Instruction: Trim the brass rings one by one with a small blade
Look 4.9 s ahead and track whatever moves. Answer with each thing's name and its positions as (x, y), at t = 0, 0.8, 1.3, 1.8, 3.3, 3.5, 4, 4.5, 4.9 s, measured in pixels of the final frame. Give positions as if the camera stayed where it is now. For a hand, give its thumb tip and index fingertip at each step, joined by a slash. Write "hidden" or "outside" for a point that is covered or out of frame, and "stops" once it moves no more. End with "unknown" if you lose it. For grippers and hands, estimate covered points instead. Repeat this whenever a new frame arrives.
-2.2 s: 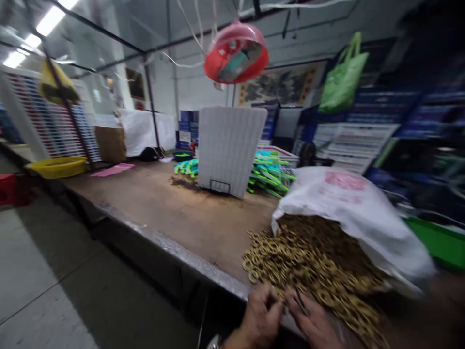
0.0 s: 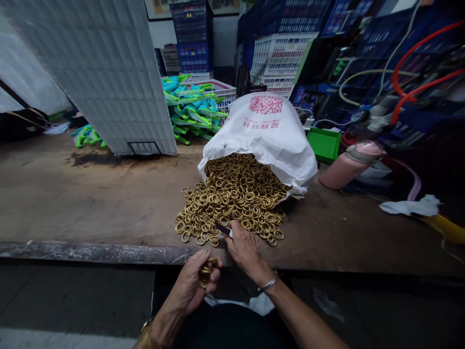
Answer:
small dark blade with white-wrapped handle: (224, 230) (240, 230) (245, 241) (250, 249) (226, 230) (240, 236) (244, 238) (240, 238) (243, 247)
handful of brass rings: (206, 272) hidden hidden hidden hidden (208, 259) hidden hidden hidden
brass ring: hidden (229, 245) (230, 254) (236, 257) (211, 250) hidden hidden hidden hidden
brass ring: hidden hidden hidden hidden hidden (230, 246) (233, 259) (228, 253) (228, 250)
left hand: (212, 249)/(212, 259) (219, 250)/(220, 244) (232, 257)/(235, 260) (237, 259)/(233, 264) (218, 249)/(215, 256) (222, 252)/(223, 245) (233, 259)/(235, 259) (232, 255)/(232, 264) (227, 251)/(224, 257)
right hand: (231, 236)/(229, 230) (229, 241)/(231, 242) (234, 245)/(236, 257) (242, 246)/(241, 256) (233, 235)/(229, 232) (232, 242)/(234, 246) (231, 250)/(231, 255) (229, 244)/(230, 256) (235, 245)/(234, 256)

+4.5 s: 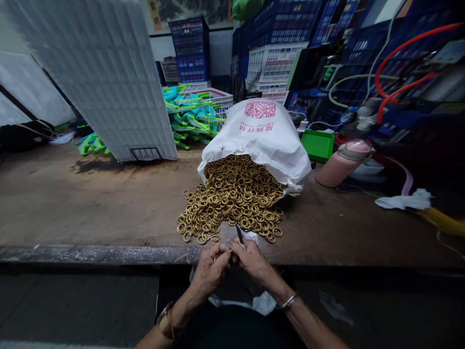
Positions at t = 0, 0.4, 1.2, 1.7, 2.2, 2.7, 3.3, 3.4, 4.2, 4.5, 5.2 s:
small dark blade with white-wrapped handle: (240, 236) (243, 245) (213, 236) (219, 229) (225, 241) (230, 237) (221, 249) (221, 249) (211, 238) (214, 239) (233, 234)
left hand: (233, 251)/(232, 260) (227, 247)/(225, 254) (207, 255)/(211, 263) (206, 250)/(205, 254) (218, 243)/(218, 251) (221, 247)/(221, 253) (215, 244)/(213, 253) (216, 245)/(212, 254) (201, 249)/(202, 254) (202, 251)/(203, 252) (211, 253)/(209, 252)
right hand: (229, 241)/(231, 254) (235, 243)/(235, 253) (219, 241)/(218, 234) (222, 233)/(221, 230) (223, 245)/(223, 246) (222, 240)/(223, 249) (233, 259)/(221, 251) (234, 259)/(222, 251) (218, 244)/(217, 237) (220, 244)/(218, 237) (220, 247)/(223, 249)

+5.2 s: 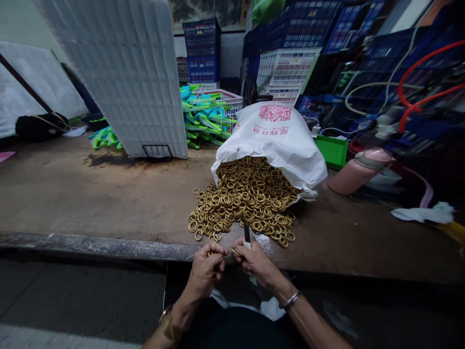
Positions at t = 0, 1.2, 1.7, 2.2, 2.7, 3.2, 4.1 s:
small dark blade with white-wrapped handle: (247, 236) (241, 237) (241, 237) (243, 235) (231, 252) (231, 249) (240, 238)
brass ring: (235, 252) (229, 249) (230, 250) (229, 249) (223, 247) (223, 249) (227, 251)
left hand: (225, 253)/(222, 252) (231, 250)/(232, 259) (232, 248)/(230, 260) (230, 247)/(229, 259) (229, 245)/(225, 256) (228, 249)/(226, 258) (228, 252)/(227, 262)
right hand: (234, 248)/(236, 250) (231, 242)/(232, 255) (232, 241)/(233, 257) (232, 240)/(233, 258) (240, 259)/(231, 254) (244, 256)/(235, 250) (229, 241)/(234, 257)

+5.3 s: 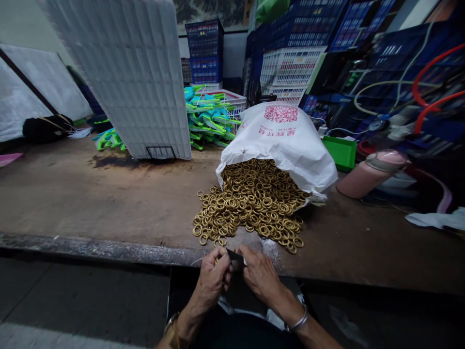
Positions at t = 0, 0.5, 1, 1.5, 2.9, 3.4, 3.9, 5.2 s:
small dark blade with white-wrapped handle: (235, 256) (236, 248) (247, 244) (248, 241) (246, 247) (249, 252) (252, 256) (243, 271)
brass ring: (226, 254) (230, 256) (234, 253) (234, 254) (232, 257) (237, 265) (237, 268) (235, 270)
left hand: (231, 252)/(227, 264) (231, 254)/(229, 266) (229, 253)/(229, 261) (232, 255)/(230, 265) (232, 257)/(231, 266) (236, 264)/(234, 275) (236, 267)/(231, 276) (242, 269)/(235, 281)
right hand: (250, 266)/(238, 257) (249, 260)/(241, 254) (238, 243)/(239, 255) (237, 244)/(242, 259) (236, 250)/(240, 266) (239, 256)/(244, 273) (240, 258)/(241, 273) (254, 278)/(242, 271)

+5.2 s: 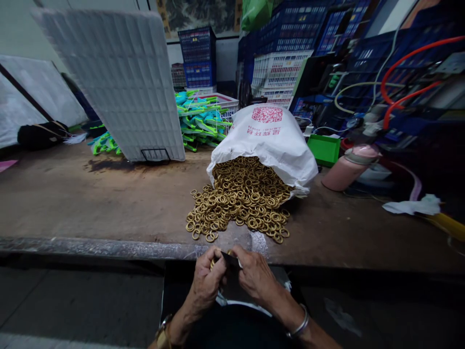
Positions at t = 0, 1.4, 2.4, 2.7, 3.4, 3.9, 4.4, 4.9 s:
small dark blade with white-wrapped handle: (232, 260) (251, 227) (263, 230) (263, 225) (253, 229) (248, 236) (239, 240) (229, 224)
brass ring: hidden hidden hidden hidden (241, 235) (239, 239) (235, 243) hidden
left hand: (228, 256)/(223, 267) (251, 286)/(252, 294) (244, 227)/(247, 229) (232, 222)/(232, 228) (242, 234)/(242, 241) (239, 239)/(237, 248) (238, 241)/(235, 252) (226, 244)/(225, 242)
right hand: (242, 266)/(231, 260) (265, 233)/(257, 225) (254, 226)/(253, 233) (255, 222)/(254, 231) (244, 229)/(245, 240) (248, 241)/(244, 244) (251, 248)/(244, 241) (238, 229)/(237, 226)

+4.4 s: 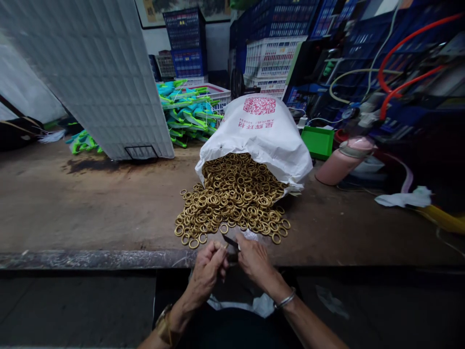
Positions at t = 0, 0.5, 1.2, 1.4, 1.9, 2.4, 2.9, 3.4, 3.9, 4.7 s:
small dark blade with white-wrapped handle: (231, 242) (220, 226) (239, 246) (238, 235) (239, 235) (227, 249) (273, 239) (257, 245) (242, 242) (241, 249)
brass ring: hidden hidden hidden hidden hidden hidden hidden (248, 245) (225, 247) (226, 252)
left hand: (228, 248)/(225, 258) (216, 250)/(215, 248) (224, 245)/(222, 255) (226, 248)/(228, 257) (223, 245)/(223, 254) (225, 246)/(221, 257) (226, 247)/(228, 257) (231, 246)/(230, 248) (224, 247)/(224, 251) (224, 251)/(220, 256)
right hand: (243, 250)/(236, 243) (230, 231)/(229, 227) (229, 243)/(228, 247) (228, 239)/(230, 252) (231, 239)/(230, 248) (240, 255)/(232, 248) (275, 242)/(277, 238) (254, 245)/(251, 247) (230, 249)/(232, 257) (232, 246)/(231, 255)

